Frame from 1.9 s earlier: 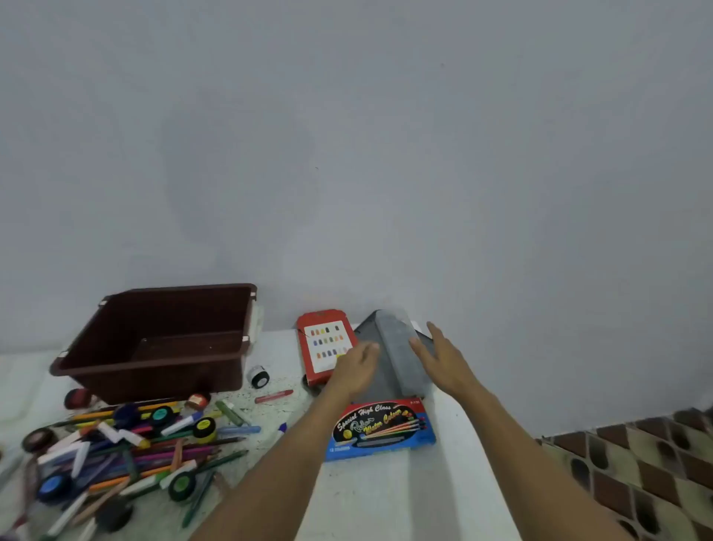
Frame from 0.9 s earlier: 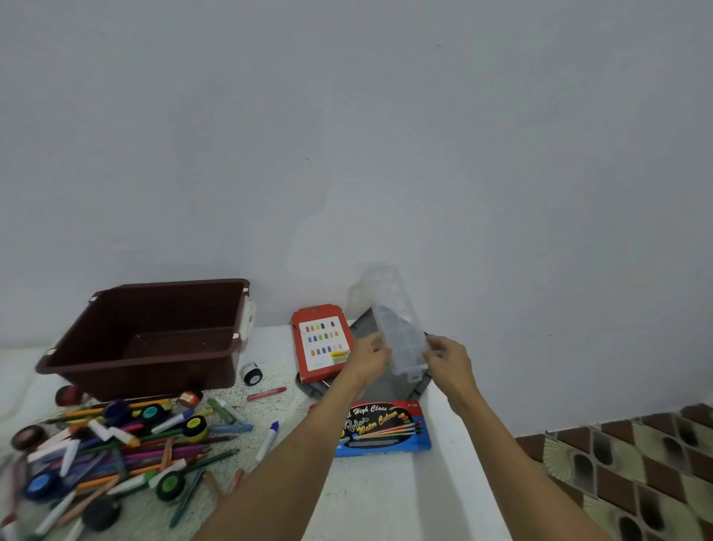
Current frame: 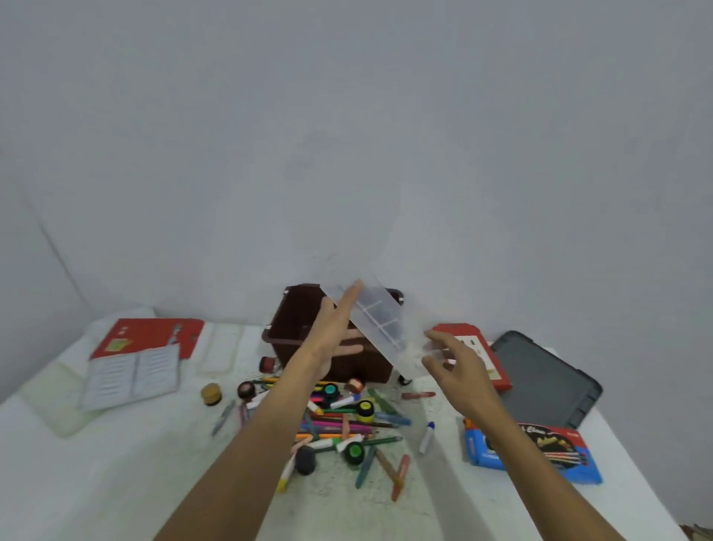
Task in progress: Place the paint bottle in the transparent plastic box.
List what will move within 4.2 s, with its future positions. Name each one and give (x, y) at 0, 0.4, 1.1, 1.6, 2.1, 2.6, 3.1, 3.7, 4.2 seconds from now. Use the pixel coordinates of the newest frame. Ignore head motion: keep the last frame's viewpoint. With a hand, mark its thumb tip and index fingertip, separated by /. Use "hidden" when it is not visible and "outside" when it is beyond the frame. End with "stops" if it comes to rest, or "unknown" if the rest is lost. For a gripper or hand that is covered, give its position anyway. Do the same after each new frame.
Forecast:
transparent plastic box: (381, 327) (302, 342) (285, 424) (278, 522) (283, 506) (287, 497) stops
green paint bottle: (353, 453) (353, 453) (353, 453) (353, 453) (353, 453) (353, 453) (351, 454) (352, 472) (350, 488)
left hand: (362, 281)/(350, 286) (265, 306)/(270, 307) (247, 432)/(262, 388) outside/(260, 479) (259, 534)/(262, 466) (268, 521)/(263, 457) stops
right hand: (425, 357)/(422, 334) (350, 364)/(353, 351) (333, 436)/(345, 391) outside/(343, 489) outside/(345, 469) (332, 478)/(351, 449) (343, 457)/(345, 440) (355, 479)/(355, 470) (358, 501)/(357, 488)

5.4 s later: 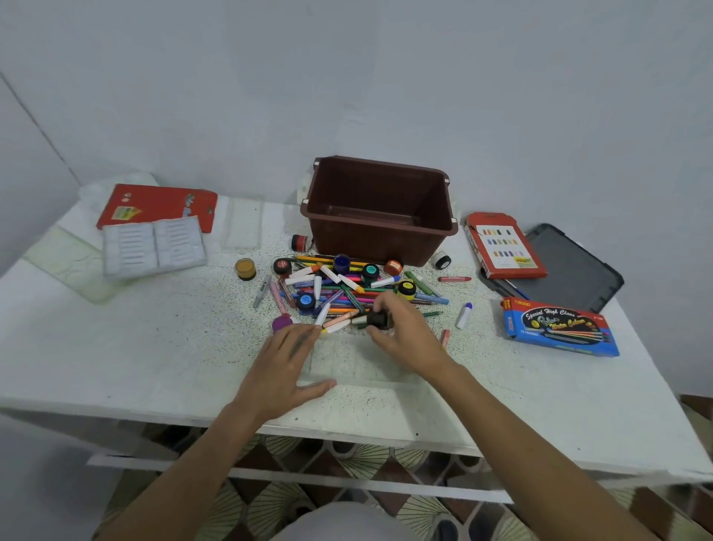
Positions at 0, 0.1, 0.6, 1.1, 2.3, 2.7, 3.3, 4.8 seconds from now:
black paint bottle: (378, 319) (391, 320) (413, 361) (412, 373) stops
purple paint bottle: (282, 323) (282, 323) (282, 323) (282, 323) (282, 327) (313, 314) (383, 354) (389, 347)
left hand: (333, 379)/(317, 327) (333, 380)/(317, 328) (334, 380)/(317, 328) (334, 381)/(318, 329) (282, 340)/(291, 315) (320, 329)/(314, 295) (382, 366)/(397, 344) (415, 292)/(420, 276)
right hand: (368, 328)/(371, 313) (379, 327)/(376, 305) (406, 371)/(422, 366) (409, 381)/(416, 375) (401, 389)/(416, 346) (402, 388)/(415, 344) stops

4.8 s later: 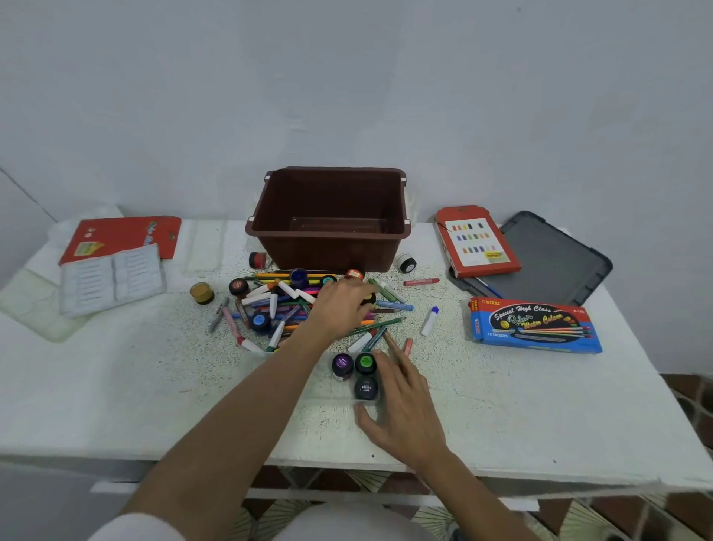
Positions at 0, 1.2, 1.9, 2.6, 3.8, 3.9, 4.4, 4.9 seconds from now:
yellow paint bottle: (368, 294) (339, 386) stops
teal paint bottle: (329, 283) (329, 283) (329, 283) (316, 285) (319, 363) stops
dark blue paint bottle: (299, 278) (299, 278) (299, 278) (299, 278) (299, 278) (299, 278) (297, 276) (294, 305)
left hand: (372, 302)/(378, 283) (343, 400)/(334, 381) (314, 315)/(314, 306) (322, 291)/(320, 270) (320, 345)/(318, 332) (313, 322)/(313, 312) (306, 284)/(310, 269) (302, 313)/(300, 288)

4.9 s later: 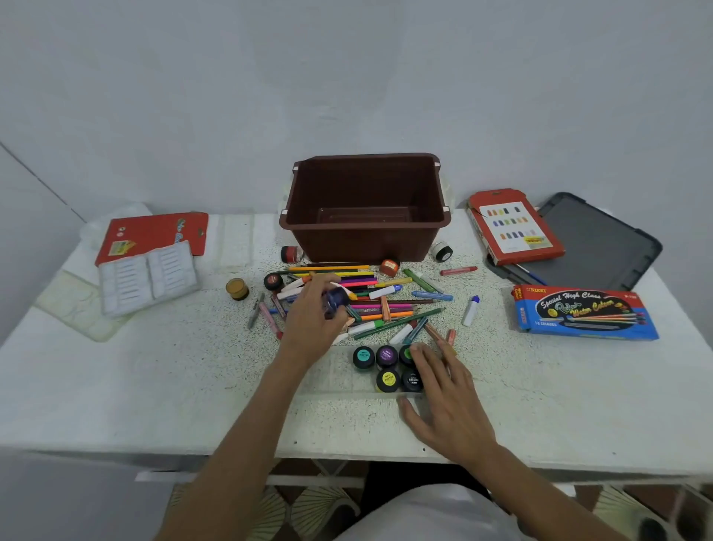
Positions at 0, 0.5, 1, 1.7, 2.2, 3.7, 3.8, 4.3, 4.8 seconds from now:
dark blue paint bottle: (334, 299) (344, 367) (365, 382) (364, 374) stops
orange paint bottle: (389, 268) (389, 268) (389, 268) (389, 268) (386, 268) (346, 352) stops
left hand: (343, 307)/(340, 282) (348, 380)/(346, 360) (366, 396)/(358, 378) (351, 402)/(327, 354) (350, 399)/(319, 345) (345, 390)/(318, 341) stops
right hand: (400, 398)/(416, 348) (401, 399)/(416, 347) (400, 400)/(416, 348) (402, 395)/(414, 347) (382, 267)/(380, 254) (346, 365)/(347, 352) (348, 361)/(348, 348) (444, 250)/(445, 241) (444, 261)/(442, 245)

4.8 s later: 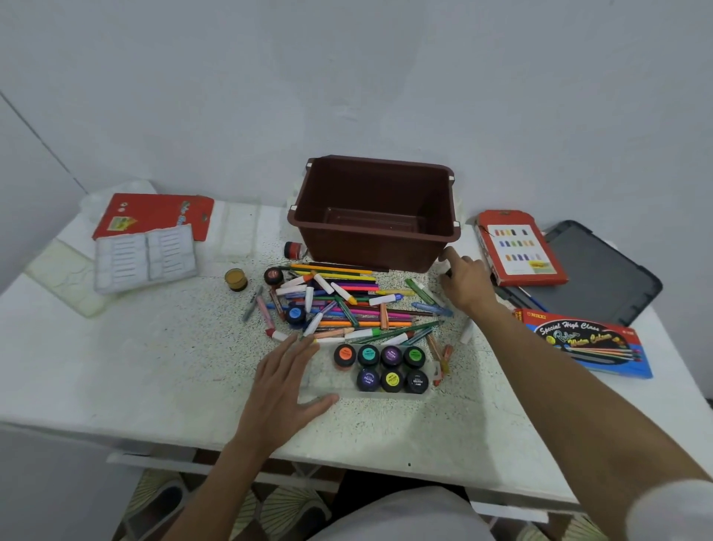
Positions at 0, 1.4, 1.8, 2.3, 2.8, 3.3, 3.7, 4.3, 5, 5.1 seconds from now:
white paint bottle: (448, 271) (342, 379) stops
light blue paint bottle: (296, 316) (296, 316) (296, 316) (295, 315) (312, 341) (321, 356) stops
brown paint bottle: (273, 277) (273, 277) (273, 277) (273, 277) (273, 277) (273, 277) (273, 277) (274, 275) (296, 360) (302, 369)
left hand: (335, 396)/(316, 346) (325, 395)/(316, 346) (310, 366)/(301, 337) (298, 320)/(298, 302) (312, 350)/(313, 332) (321, 365)/(321, 350) (300, 315)/(299, 308) (278, 275)/(281, 267) (307, 372)/(295, 360) (312, 382)/(299, 370)
right hand: (447, 276)/(447, 259) (343, 390)/(351, 376) (365, 394)/(373, 353) (365, 393)/(371, 338) stops

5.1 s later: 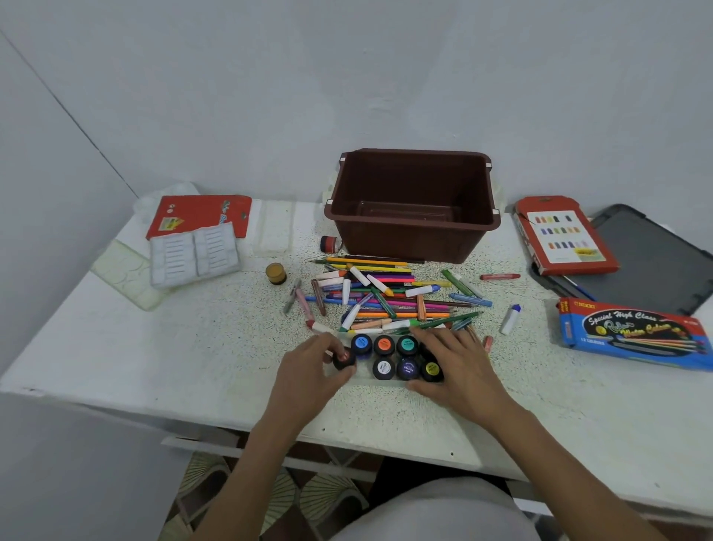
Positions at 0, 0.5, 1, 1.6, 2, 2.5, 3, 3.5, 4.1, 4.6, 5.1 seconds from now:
brown paint bottle: (344, 358) (359, 367) stops
ochre paint bottle: (275, 273) (275, 273) (275, 273) (276, 274) (322, 305) (341, 344) stops
red paint bottle: (329, 243) (329, 243) (329, 243) (329, 243) (329, 243) (329, 243) (329, 243) (329, 243) (331, 244) (334, 245) (324, 261)
left hand: (354, 370)/(342, 358) (355, 374)/(352, 361) (292, 291)/(292, 283) (277, 279)/(277, 267) (333, 316)/(336, 295) (342, 360)/(339, 343) (342, 340)/(334, 335) (326, 257)/(327, 254) (321, 251)/(329, 230) (336, 247)/(330, 231) (323, 266)/(325, 240)

